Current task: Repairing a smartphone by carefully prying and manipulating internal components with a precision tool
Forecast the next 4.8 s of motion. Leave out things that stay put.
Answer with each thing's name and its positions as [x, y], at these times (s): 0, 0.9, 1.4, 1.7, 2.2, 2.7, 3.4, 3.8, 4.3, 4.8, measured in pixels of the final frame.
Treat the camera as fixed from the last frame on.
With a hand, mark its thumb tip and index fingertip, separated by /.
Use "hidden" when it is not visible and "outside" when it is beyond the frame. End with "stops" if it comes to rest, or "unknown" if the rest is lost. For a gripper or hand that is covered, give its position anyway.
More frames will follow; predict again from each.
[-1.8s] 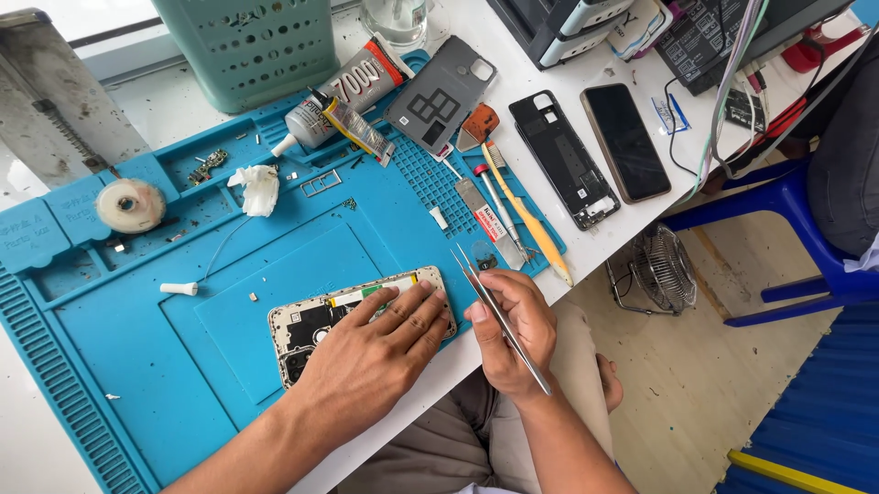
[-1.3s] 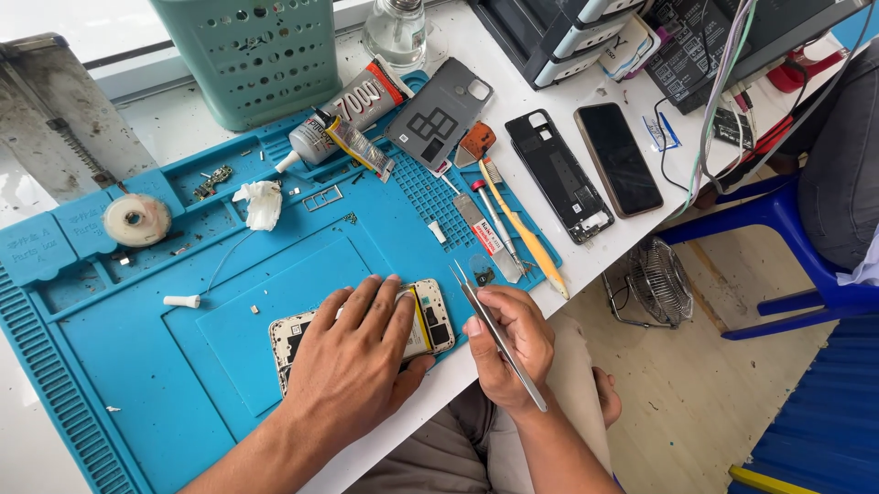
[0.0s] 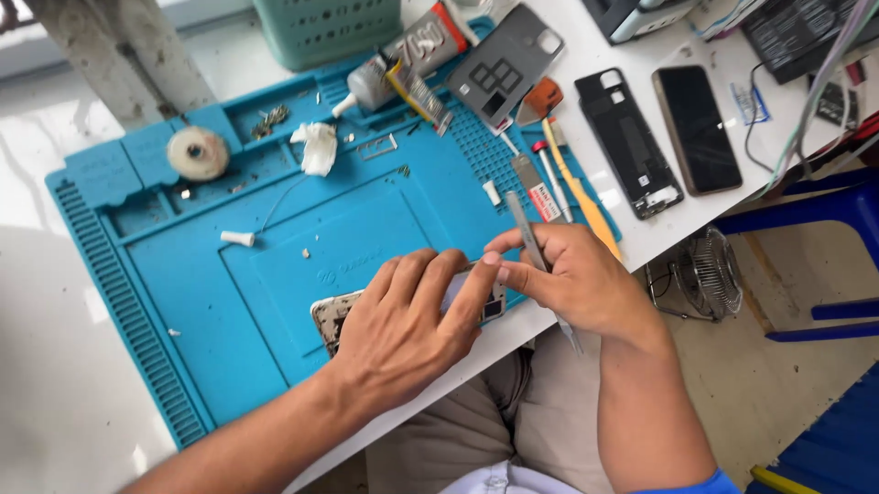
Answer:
opened smartphone with exposed internals: [409, 310] [462, 260] [457, 265] [456, 267] [454, 261] [458, 257] [457, 256] stops
metal tweezers: [544, 273] [549, 362] [547, 377] [560, 368] [637, 325] [601, 366] [590, 367] [580, 361] stops
left hand: [465, 289]/[493, 257] [500, 368]/[491, 291] [487, 343]/[481, 296] [487, 344]/[481, 295] [487, 361]/[497, 307] [489, 357]/[505, 301] [489, 351]/[507, 303] stops
right hand: [495, 266]/[528, 283] [535, 313]/[519, 300] [539, 337]/[517, 298] [555, 326]/[526, 292] [679, 315]/[622, 309] [577, 352]/[582, 349] [569, 343]/[575, 353] [560, 339]/[565, 344] [560, 342]/[568, 353] [557, 342]/[562, 356]

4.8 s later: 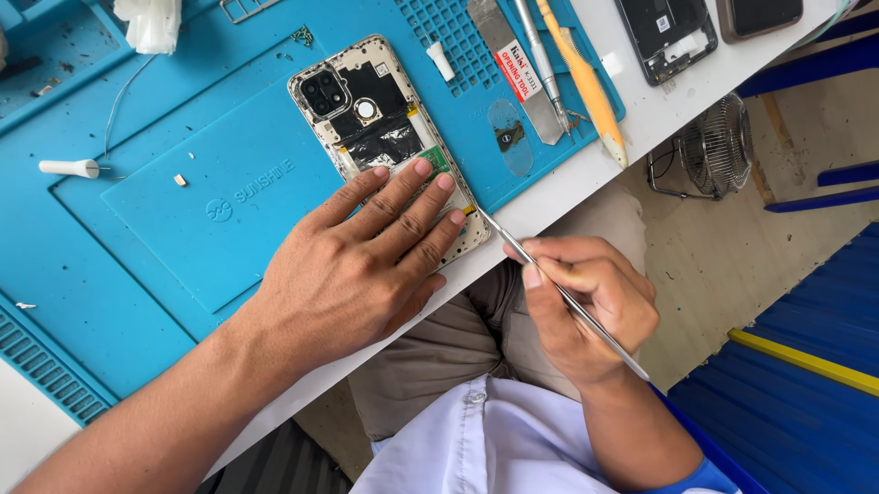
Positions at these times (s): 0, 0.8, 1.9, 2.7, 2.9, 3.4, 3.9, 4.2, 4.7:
metal tweezers: [563, 294] [562, 276] [518, 284] [554, 273] [556, 272] [560, 257] [557, 264] [552, 265] [562, 259]
right hand: [535, 264]/[542, 280] [536, 254]/[540, 260] [498, 263]/[509, 268] [528, 255]/[538, 260] [525, 246]/[534, 253] [537, 244]/[544, 240] [529, 246]/[543, 249] [524, 242]/[532, 249] [536, 243]/[549, 246]

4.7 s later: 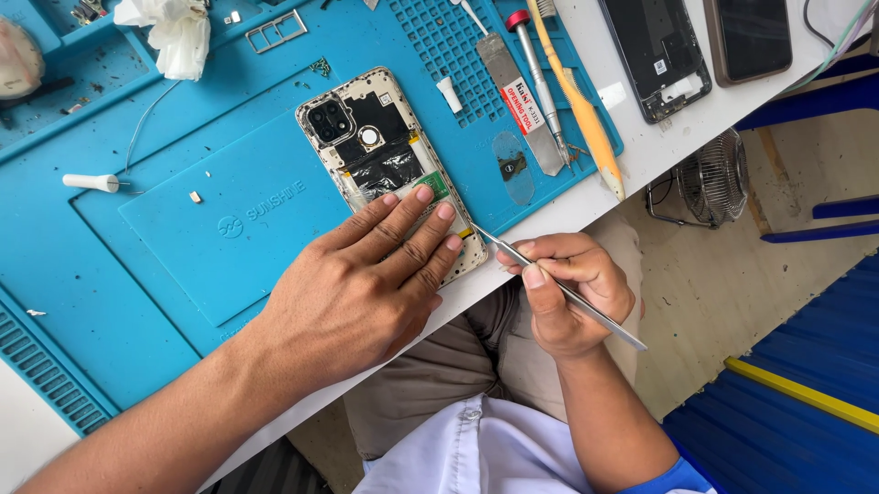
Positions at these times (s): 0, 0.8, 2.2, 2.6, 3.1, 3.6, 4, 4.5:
metal tweezers: [559, 285] [543, 288] [541, 297] [531, 298] [553, 289] [551, 297] [542, 292] [553, 297]
right hand: [534, 269]/[547, 273] [515, 264]/[525, 278] [514, 269]/[527, 284] [504, 272]/[513, 276] [529, 270]/[538, 272] [524, 268]/[536, 279] [518, 266]/[525, 279] [528, 273]/[538, 280]

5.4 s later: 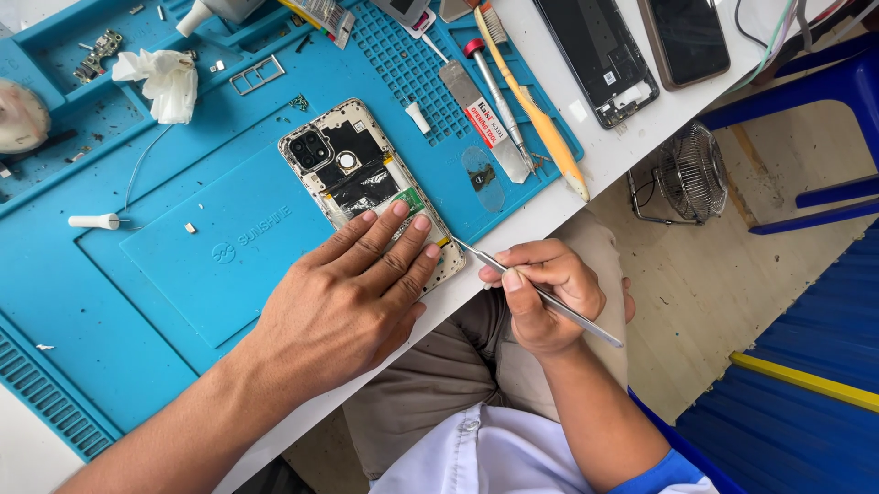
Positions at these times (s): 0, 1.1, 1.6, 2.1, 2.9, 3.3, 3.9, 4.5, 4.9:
metal tweezers: [537, 292] [530, 292] [544, 271] [525, 283] [526, 285] [528, 291] [520, 298] [522, 292] [516, 291]
right hand: [513, 272]/[525, 280] [504, 271]/[509, 279] [515, 254]/[513, 258] [497, 263]/[502, 271] [502, 265]/[500, 273] [504, 269]/[500, 276] [494, 271]/[498, 284] [503, 269]/[503, 278] [493, 270]/[496, 277]

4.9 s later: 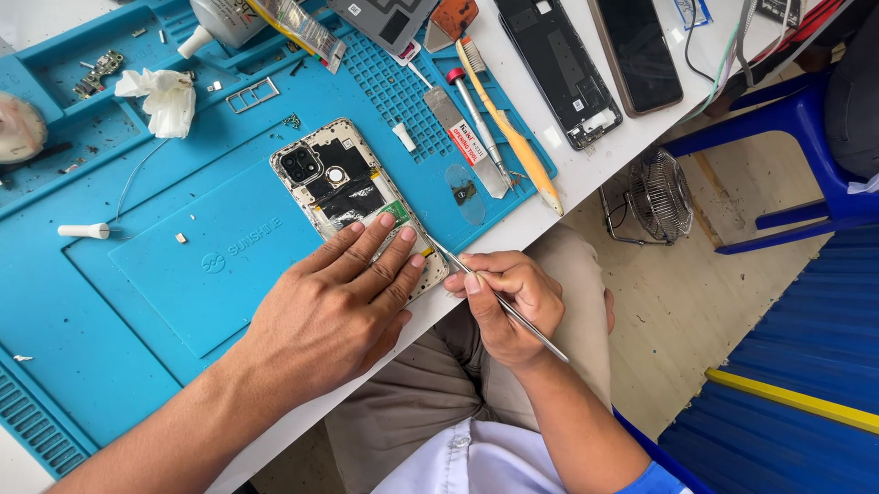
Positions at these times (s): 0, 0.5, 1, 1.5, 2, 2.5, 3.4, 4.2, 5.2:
metal tweezers: [497, 298] [497, 287] [505, 295] [511, 287] [482, 265] [455, 244] [657, 237] [581, 256] [575, 264]
left hand: [409, 314]/[424, 258] [407, 313]/[424, 258] [413, 315]/[425, 258] [406, 281]/[422, 253] [404, 275]/[407, 247] [398, 276]/[385, 220] [400, 277]/[388, 220] [394, 275]/[419, 241] [393, 267]/[418, 229]
right hand: [475, 278]/[478, 285] [476, 271]/[479, 272] [481, 276]/[488, 281] [489, 273]/[487, 273] [658, 338]/[624, 327] [432, 248]/[422, 215] [616, 243]/[607, 274] [539, 256]/[549, 220] [540, 273]/[543, 238]

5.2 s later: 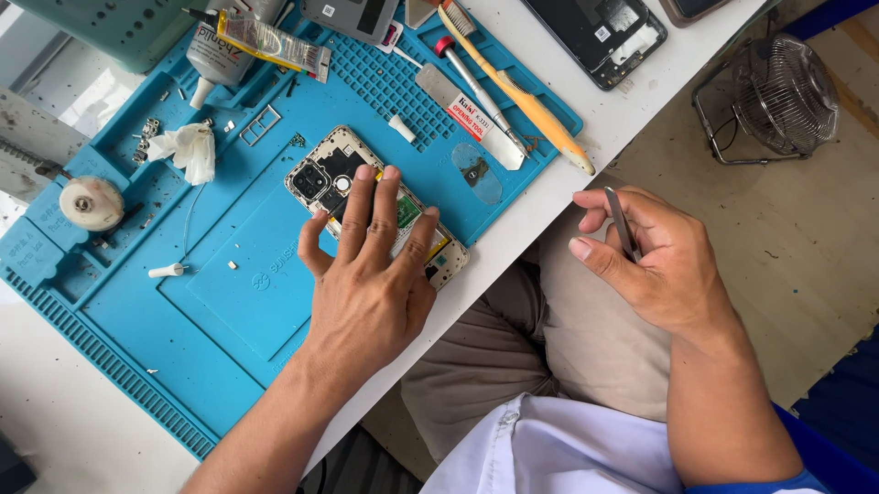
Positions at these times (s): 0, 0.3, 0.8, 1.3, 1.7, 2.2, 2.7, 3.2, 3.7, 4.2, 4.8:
metal tweezers: [621, 226] [618, 223] [585, 236] [446, 218] [431, 223] [577, 213] [568, 234] [523, 244] [516, 245] [511, 248] [500, 257]
left hand: [413, 263]/[431, 221] [416, 259]/[439, 229] [416, 253]/[411, 225] [416, 256]/[397, 225] [416, 256]/[397, 225] [420, 264]/[397, 228] [420, 270]/[405, 229] [420, 275]/[406, 222] [424, 274]/[411, 220] stops
right hand: [579, 243]/[579, 202] [575, 243]/[575, 203] [552, 247]/[549, 237] [442, 225]/[446, 219] [449, 223]/[451, 220] [535, 213]/[532, 253] [570, 223]/[520, 223] [468, 235]/[485, 231] [464, 230]/[484, 231] [461, 230]/[483, 234] [453, 233]/[474, 240]

